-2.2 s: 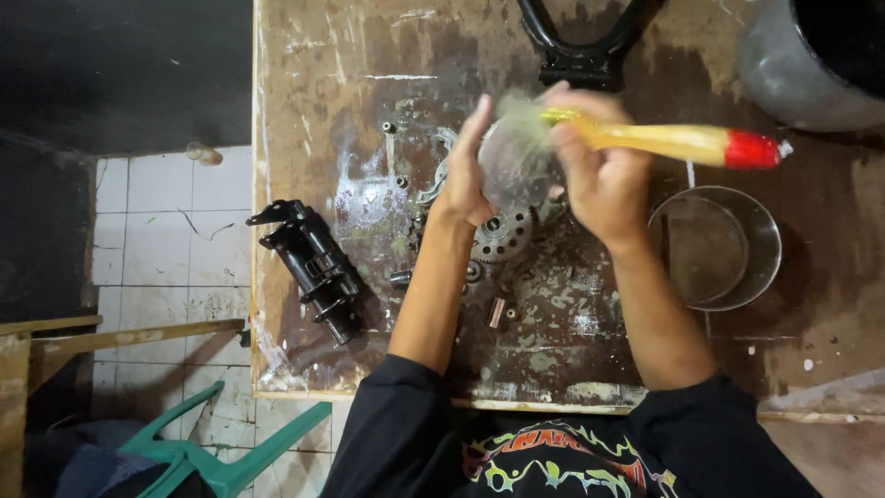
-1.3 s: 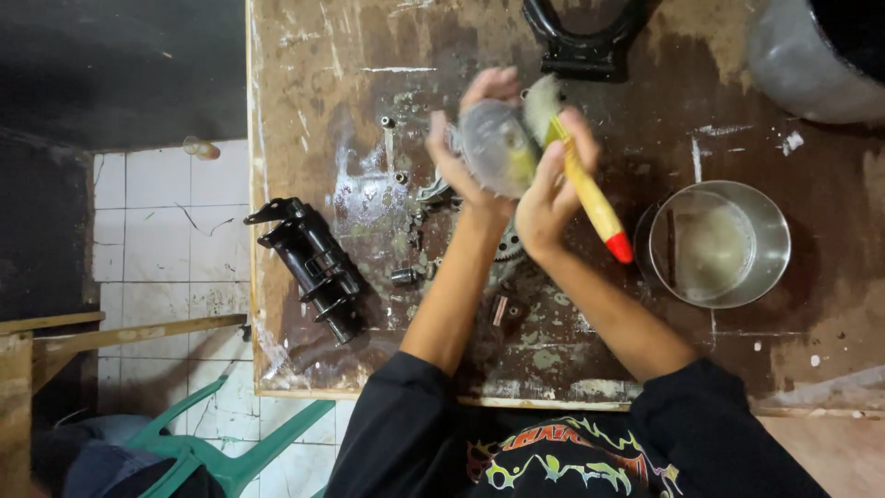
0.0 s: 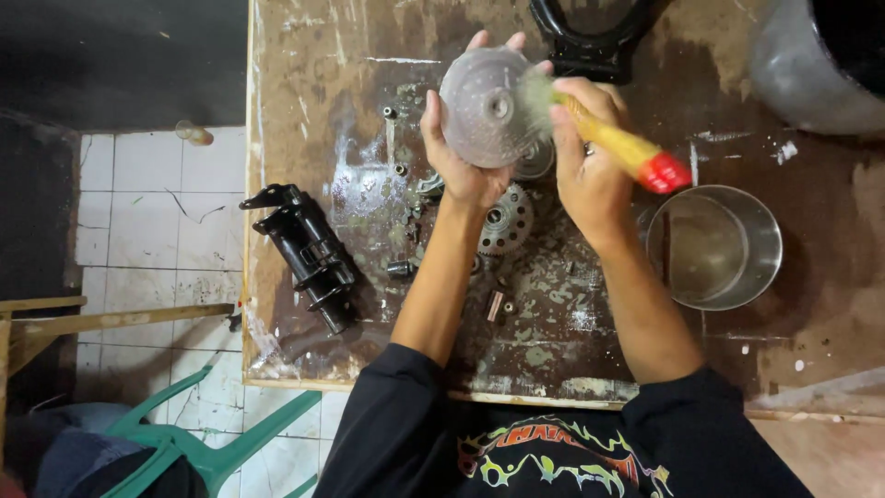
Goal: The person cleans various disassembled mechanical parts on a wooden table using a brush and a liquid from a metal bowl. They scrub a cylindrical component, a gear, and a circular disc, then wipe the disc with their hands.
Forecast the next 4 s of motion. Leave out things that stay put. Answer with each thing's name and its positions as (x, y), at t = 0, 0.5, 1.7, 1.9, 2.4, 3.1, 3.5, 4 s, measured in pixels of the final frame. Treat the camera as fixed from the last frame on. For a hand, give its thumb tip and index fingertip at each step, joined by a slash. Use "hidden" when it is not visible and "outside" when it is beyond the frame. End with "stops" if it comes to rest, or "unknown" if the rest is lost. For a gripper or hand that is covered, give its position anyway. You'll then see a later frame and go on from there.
round silver metal pulley disc: (492, 107) (507, 105) (541, 137) (547, 120) (539, 133) (522, 109) (526, 117) (531, 117)
yellow paintbrush with red tip: (604, 137) (640, 137) (681, 127) (541, 202) (545, 188) (521, 208) (605, 161) (670, 141)
left hand: (425, 88)/(484, 37) (441, 85)/(506, 36) (504, 92)/(572, 86) (508, 89)/(573, 78) (516, 92)/(583, 91) (467, 78)/(542, 50) (480, 81)/(552, 52) (482, 91)/(555, 53)
right hand: (556, 109)/(564, 84) (572, 116)/(571, 98) (619, 101)/(623, 75) (508, 161)/(516, 133) (526, 131)/(539, 109) (491, 164)/(501, 140) (573, 112)/(584, 89) (624, 103)/(638, 73)

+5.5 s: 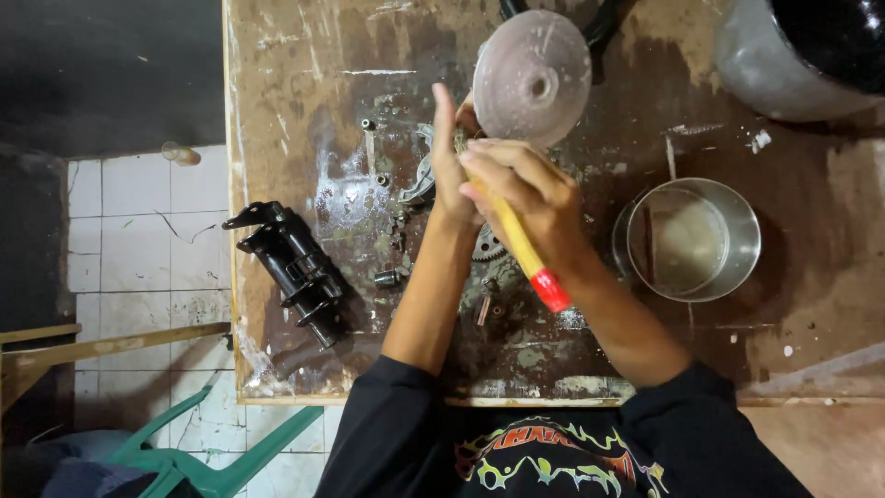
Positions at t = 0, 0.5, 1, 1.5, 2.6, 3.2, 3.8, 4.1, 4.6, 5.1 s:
round silver metal pulley disc: (532, 80) (556, 86) (533, 88) (554, 106) (539, 100) (494, 89) (519, 102) (553, 125) (562, 130) (536, 126)
yellow paintbrush with red tip: (507, 221) (578, 190) (678, 129) (693, 117) (622, 206) (689, 225) (770, 169) (674, 83) (658, 54) (706, 81)
left hand: (434, 91)/(511, 72) (435, 97)/(539, 70) (402, 89)/(526, 52) (422, 97)/(540, 69) (441, 100)/(531, 80) (499, 118)/(483, 56) (519, 120)/(513, 80) (543, 153)/(550, 99) (543, 168)/(550, 100) (530, 148)/(536, 97)
right hand: (462, 189)/(468, 156) (544, 126)/(558, 106) (625, 90)/(634, 66) (627, 82)/(630, 67) (559, 187)/(561, 172) (659, 220)/(671, 212) (718, 151)/(733, 141) (583, 82)/(592, 60) (577, 66)/(578, 50) (604, 66)/(615, 47)

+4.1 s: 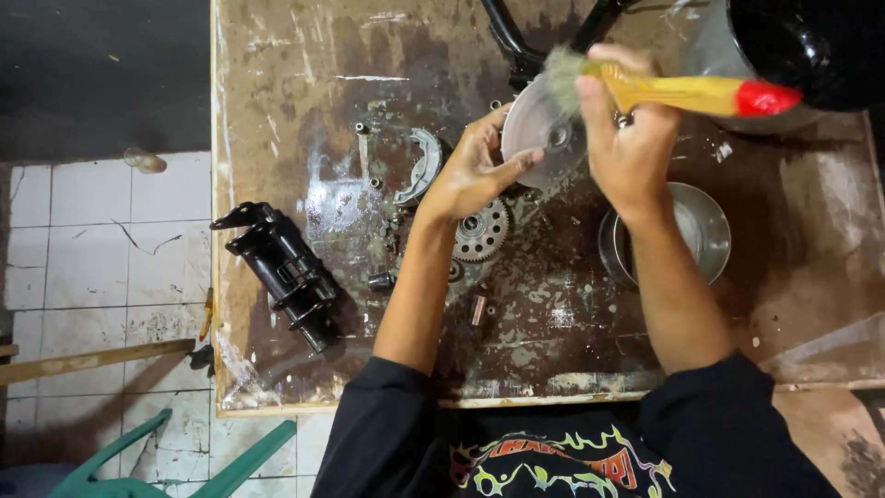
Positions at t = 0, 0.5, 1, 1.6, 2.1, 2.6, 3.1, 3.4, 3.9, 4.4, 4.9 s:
round silver metal pulley disc: (550, 131) (556, 138) (535, 132) (522, 122) (478, 113) (491, 105) (507, 123) (517, 111) (495, 113) (501, 107) (492, 120)
yellow paintbrush with red tip: (666, 91) (654, 64) (695, 89) (751, 118) (692, 197) (669, 204) (652, 205) stops
reddish-brown piece of sandpaper: hidden hidden hidden hidden hidden hidden (697, 201) (603, 156) (524, 106) (502, 130) (504, 124)
left hand: (542, 157)/(547, 108) (538, 173)/(543, 110) (531, 152)/(533, 105) (508, 120)/(511, 103) (469, 106)/(466, 90) (405, 96)/(488, 57) (443, 97)/(503, 58) (458, 79)/(514, 40) (444, 76)/(497, 36) (445, 79)/(517, 44) (457, 91)/(512, 55)
right hand: (582, 91)/(591, 71) (578, 75)/(580, 60) (602, 76)/(611, 60) (666, 98)/(683, 70) (677, 223)/(700, 211) (641, 249)/(651, 246) (685, 208)/(698, 196) (586, 142)/(596, 135) (532, 130)/(519, 92) (506, 143)/(489, 141) (494, 164)/(495, 98)

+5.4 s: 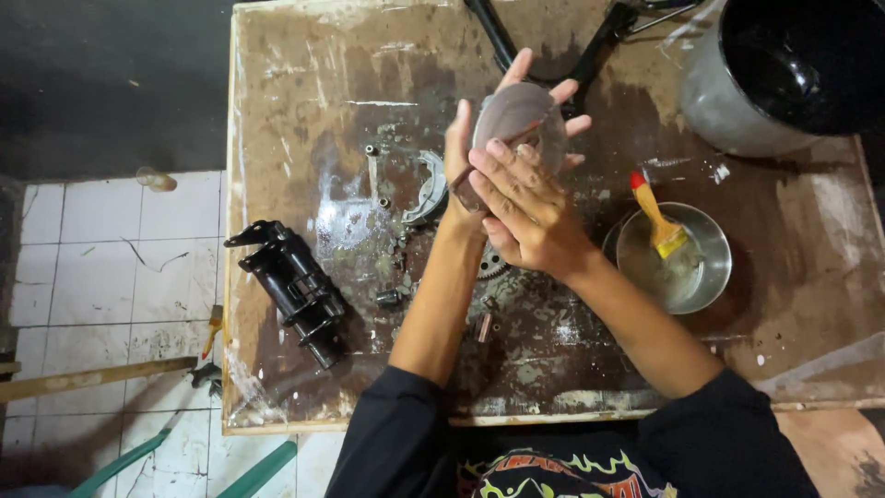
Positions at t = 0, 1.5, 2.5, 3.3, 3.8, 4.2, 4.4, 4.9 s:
round silver metal pulley disc: (519, 136) (536, 144) (514, 132) (513, 142) (517, 142) (520, 143) (515, 151) (490, 128)
reddish-brown piece of sandpaper: (495, 166) (550, 138) (513, 142) (521, 151) (507, 194) (505, 171) (522, 117) (510, 159)
left hand: (456, 97)/(523, 52) (522, 134)/(555, 67) (483, 115)/(524, 61) (473, 119)/(533, 84) (472, 102)/(532, 77) (461, 103)/(541, 90) (481, 106)/(555, 87) (430, 104)/(494, 61)
right hand: (491, 214)/(478, 171) (565, 125)/(574, 111) (484, 230)/(517, 153) (508, 210)/(520, 196) (510, 223)/(526, 222) (518, 205)/(510, 195) (522, 156)/(531, 111) (509, 203)/(520, 204)

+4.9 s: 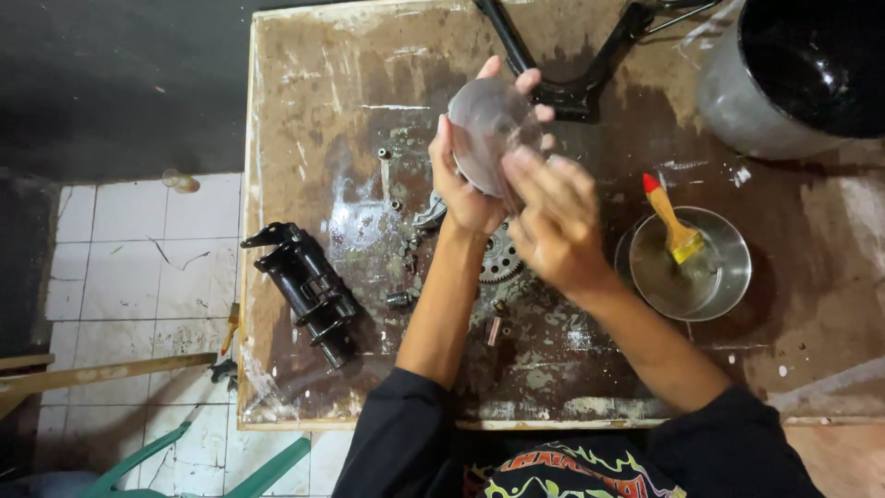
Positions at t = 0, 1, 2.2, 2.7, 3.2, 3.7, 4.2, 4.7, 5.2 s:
round silver metal pulley disc: (495, 136) (519, 135) (532, 160) (507, 138) (512, 135) (491, 133) (486, 131) (499, 120) (524, 106)
reddish-brown piece of sandpaper: (514, 166) (511, 160) (539, 104) (500, 175) (526, 109) (495, 134) (470, 152) (512, 138) (530, 119)
left hand: (435, 114)/(498, 70) (458, 116)/(522, 57) (500, 115)/(557, 108) (457, 104)/(520, 73) (469, 108)/(513, 75) (464, 123)/(482, 51) (429, 119)/(458, 67) (469, 120)/(515, 81) (502, 114)/(523, 134)
right hand: (514, 209)/(525, 211) (503, 201)/(484, 164) (558, 141)/(548, 92) (514, 207)/(497, 174) (546, 145)/(531, 92) (508, 166)/(501, 109) (485, 205)/(465, 156) (516, 187)/(508, 139) (530, 171)/(531, 118)

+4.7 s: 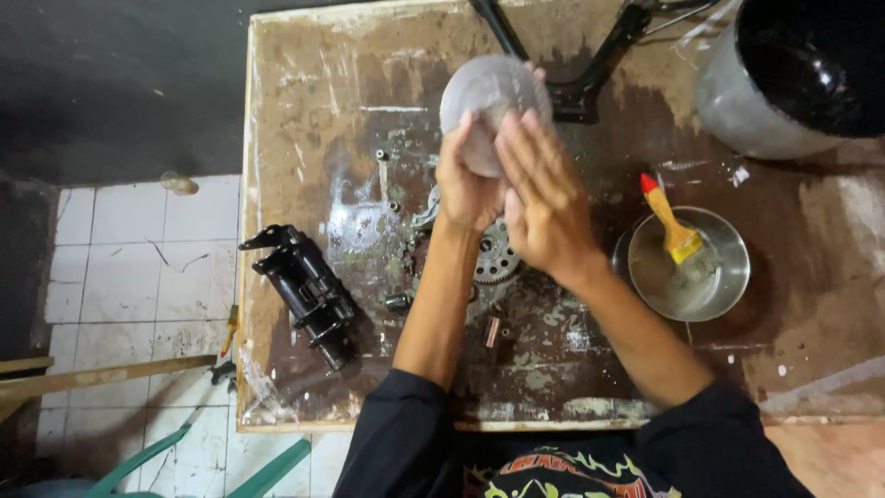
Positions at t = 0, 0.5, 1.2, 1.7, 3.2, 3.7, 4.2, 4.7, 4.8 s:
round silver metal pulley disc: (495, 115) (521, 100) (557, 139) (530, 121) (528, 123) (540, 108) (522, 109) (508, 135) (533, 134)
reddish-brown piece of sandpaper: (509, 133) (526, 114) (530, 96) (549, 127) (618, 118) (628, 120) (591, 144) (583, 124) (515, 155)
left hand: (465, 115)/(511, 74) (498, 109)/(521, 128) (488, 129)/(539, 144) (481, 106)/(519, 103) (517, 140)/(516, 110) (520, 163)/(510, 101) (536, 166)/(494, 95) (423, 116)/(500, 61) (451, 104)/(533, 63)
right hand: (513, 183)/(504, 134) (528, 167)/(528, 113) (517, 152)/(520, 97) (541, 168)/(538, 121) (622, 148)/(600, 121) (620, 148)/(601, 149) (578, 153)/(571, 119) (600, 153)/(586, 113) (529, 191)/(509, 155)

